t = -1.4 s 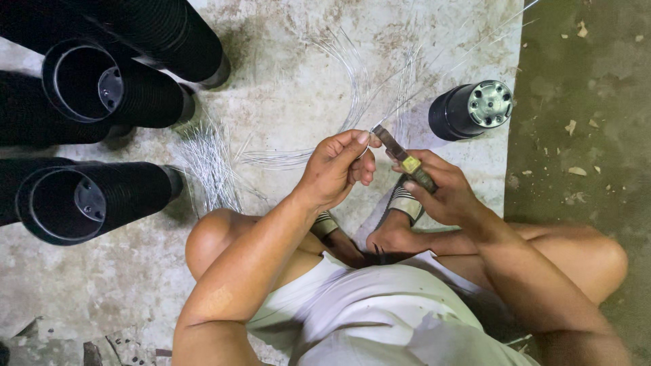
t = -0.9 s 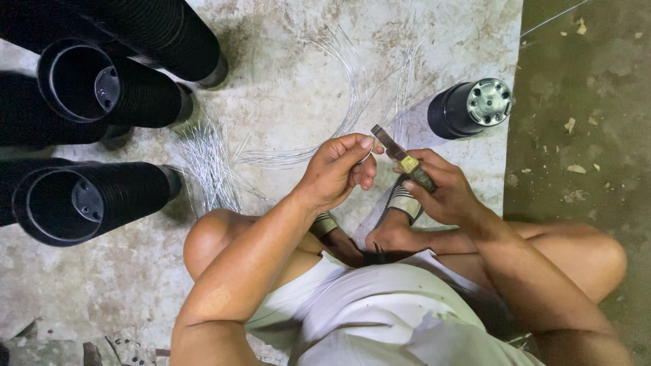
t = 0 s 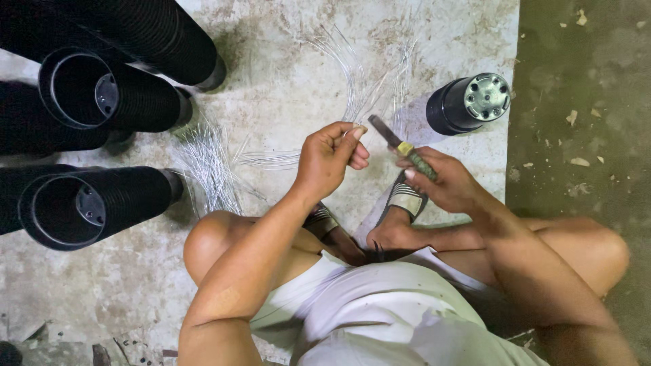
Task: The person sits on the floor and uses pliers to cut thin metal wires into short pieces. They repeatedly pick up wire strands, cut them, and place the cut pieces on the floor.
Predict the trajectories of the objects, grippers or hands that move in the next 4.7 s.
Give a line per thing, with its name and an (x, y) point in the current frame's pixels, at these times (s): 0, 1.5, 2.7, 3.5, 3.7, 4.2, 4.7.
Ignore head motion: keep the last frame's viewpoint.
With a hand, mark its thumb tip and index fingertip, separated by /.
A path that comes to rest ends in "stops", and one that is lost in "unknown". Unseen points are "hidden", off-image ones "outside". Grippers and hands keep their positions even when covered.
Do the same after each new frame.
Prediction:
pliers with yellow and pink handles: (401, 146) (485, 92) stops
twisted thin wire strands: (371, 102) (416, 103) (347, 130) (332, 134) (339, 138) (342, 132) (245, 66)
left hand: (360, 132)/(366, 134) (369, 154)/(367, 153) (357, 140)/(362, 144) (304, 99)/(314, 93) (294, 96)/(306, 93) (312, 96)/(318, 91) (244, 74)/(250, 66)
right hand: (409, 176)/(400, 164) (384, 144)/(377, 141) (365, 173)/(373, 178) (387, 197)/(382, 200) (389, 187)/(385, 186) (379, 185)/(375, 182) (373, 191)/(369, 176)

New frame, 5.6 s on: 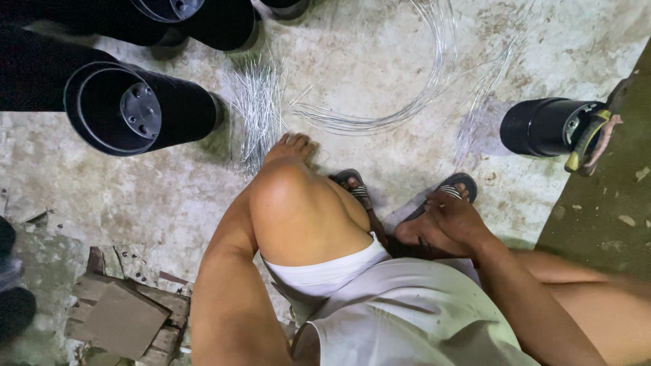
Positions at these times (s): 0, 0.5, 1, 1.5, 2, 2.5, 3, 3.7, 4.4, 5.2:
curved bundle of long wires: (423, 98) (423, 98) (423, 98) (423, 98) (444, 88) (446, 70) (450, 73) (452, 67) stops
left hand: (313, 169)/(313, 144) (275, 149)/(275, 138) (274, 134)/(271, 116) (326, 155)/(342, 141) (330, 139)/(335, 127) (357, 121)/(360, 118) (365, 126)/(367, 121) (368, 124)/(370, 123) (354, 81)/(363, 64) (407, 103)/(407, 105)
right hand: (429, 205)/(429, 197) (430, 207)/(430, 199) (428, 212)/(428, 203) (429, 215)/(428, 207) (428, 218)/(427, 212) (432, 219)/(433, 215) (431, 218)/(432, 213) (430, 218)/(431, 214) (428, 215)/(430, 214) (415, 217)/(421, 219)

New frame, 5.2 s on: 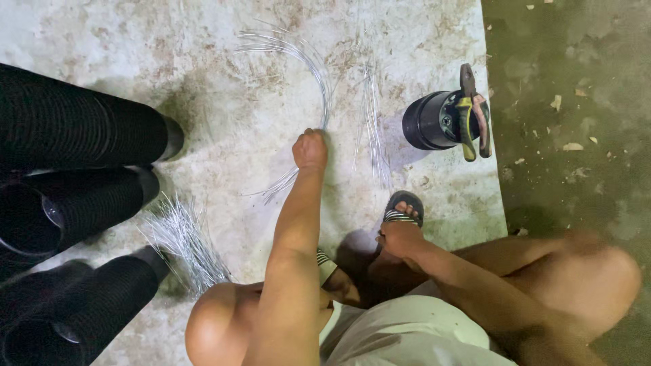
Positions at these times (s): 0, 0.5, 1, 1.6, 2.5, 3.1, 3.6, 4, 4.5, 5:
curved bundle of long wires: (325, 97) (328, 110) stops
long thin wire strand: hidden (316, 117) (281, 92) (409, 227) (357, 216) (372, 224) (382, 229) (373, 284) (401, 230) (394, 238)
left hand: (316, 137)/(318, 137) (315, 121)/(313, 116) (277, 109)/(274, 107) (353, 276)/(374, 263) (267, 208)/(256, 176) (309, 205)/(319, 177) (315, 206)/(328, 184) (335, 205)/(343, 185) (388, 243)/(389, 227) (399, 230)/(403, 217)
right hand: (376, 239)/(384, 236) (375, 234)/(382, 230) (367, 225)/(373, 221) (476, 158)/(474, 141) (464, 190)/(454, 171) (434, 234)/(421, 219) (431, 226)/(427, 203) (381, 265)/(366, 260) (409, 230)/(411, 212) (409, 213)/(409, 212)

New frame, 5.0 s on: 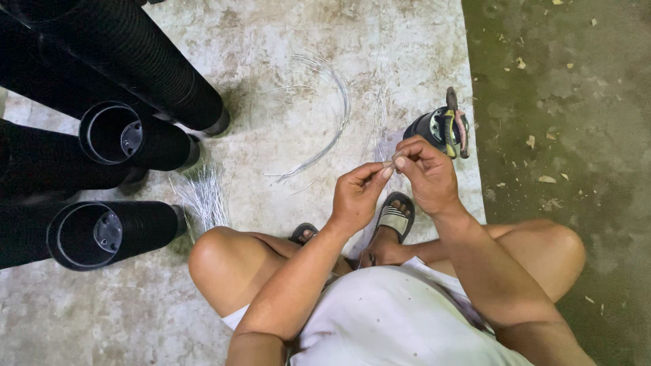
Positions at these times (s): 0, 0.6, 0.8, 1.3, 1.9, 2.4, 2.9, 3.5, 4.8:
long thin wire strand: (384, 183) (374, 200) (371, 208) (355, 247) (370, 240) (371, 242) (348, 194) (346, 178) (341, 165)
left hand: (388, 173)/(392, 168) (382, 167)/(386, 160) (379, 164)/(384, 159) (324, 137)/(333, 130) (320, 139)/(329, 139) (313, 146)/(323, 144) (310, 146)/(320, 143) (284, 134)/(293, 130) (295, 132)/(292, 119)
right hand: (397, 162)/(397, 161) (389, 157)/(392, 145) (385, 155)/(387, 146) (351, 187)/(348, 179) (352, 184)/(348, 185) (347, 196)/(347, 184) (350, 191)/(353, 191) (389, 196)/(391, 194) (411, 196)/(411, 197)

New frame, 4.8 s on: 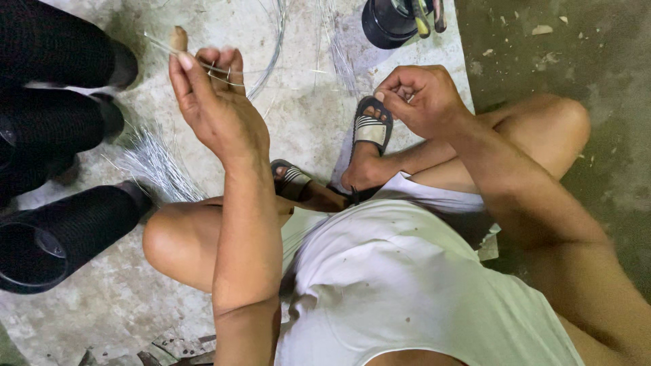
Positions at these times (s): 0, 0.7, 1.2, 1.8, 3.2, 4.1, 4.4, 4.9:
long thin wire strand: (275, 85) (274, 68) (277, 57) (252, 57) (203, 81) (305, 32) (265, 88) (357, 107)
left hand: (184, 61)/(176, 39) (354, 98)/(351, 88) (349, 88)/(348, 84) (350, 96)/(346, 96) (343, 92)/(339, 94) (360, 99)/(363, 113) (352, 115)/(353, 106) (349, 117)/(349, 113)
right hand: (380, 95)/(381, 96) (361, 99)/(364, 99) (368, 88)/(363, 91) (364, 98)/(362, 98) (370, 80)/(364, 91) (376, 109)/(378, 95) (384, 97)/(375, 104) (366, 108)/(366, 110)

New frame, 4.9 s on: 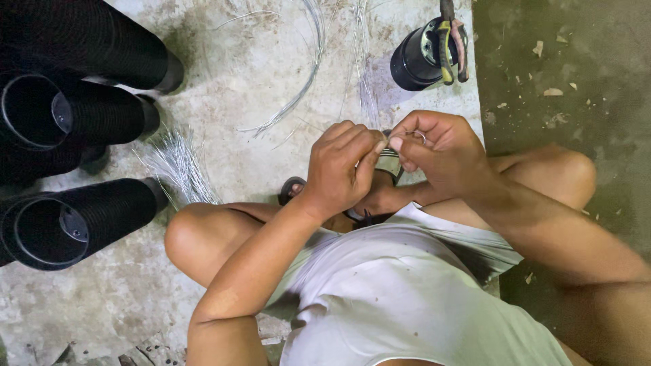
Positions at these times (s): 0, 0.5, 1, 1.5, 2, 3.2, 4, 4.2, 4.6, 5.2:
long thin wire strand: (388, 139) (337, 72) (328, 90) (383, 123) (351, 103) (299, 81) (353, 113) (355, 116) (363, 116) (366, 115)
straight thin wire piece: hidden hidden hidden hidden hidden (369, 109) (400, 136) (398, 122) (374, 116) (383, 100)
left hand: (381, 147)/(382, 143) (381, 132)/(383, 142) (376, 134)/(375, 110) (370, 134)/(378, 124) (346, 117)/(355, 113) (304, 106)/(305, 88) (354, 120)/(359, 107) (360, 121)/(365, 111) (362, 119)/(367, 112) (368, 121)/(378, 113)
right hand: (394, 143)/(393, 144) (391, 137)/(393, 132) (400, 117)/(396, 122) (409, 111)/(416, 124) (405, 60)/(400, 65) (367, 128)/(372, 131) (416, 143)/(416, 138) (411, 119)/(408, 116) (383, 114)/(381, 111) (383, 112)/(384, 101)

